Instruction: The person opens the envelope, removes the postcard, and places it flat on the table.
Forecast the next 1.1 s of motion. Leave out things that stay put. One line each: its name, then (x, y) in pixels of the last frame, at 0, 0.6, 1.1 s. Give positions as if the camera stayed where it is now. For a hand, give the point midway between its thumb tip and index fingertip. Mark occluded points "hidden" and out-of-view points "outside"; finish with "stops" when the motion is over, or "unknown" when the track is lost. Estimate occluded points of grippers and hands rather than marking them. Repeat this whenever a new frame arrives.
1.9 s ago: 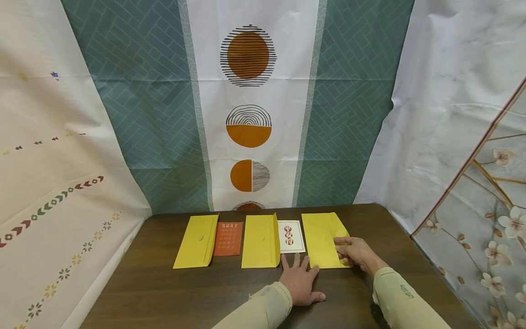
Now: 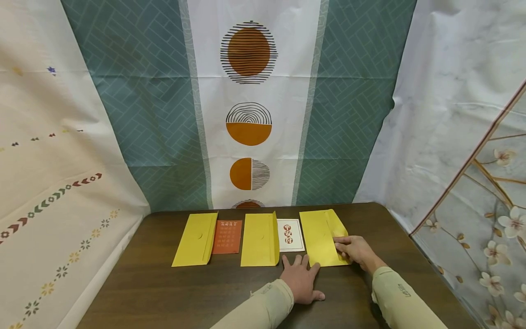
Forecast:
blue postcard with white lettering: hidden (332, 236) (347, 235)
right hand: (332, 244) (334, 241) (363, 234)

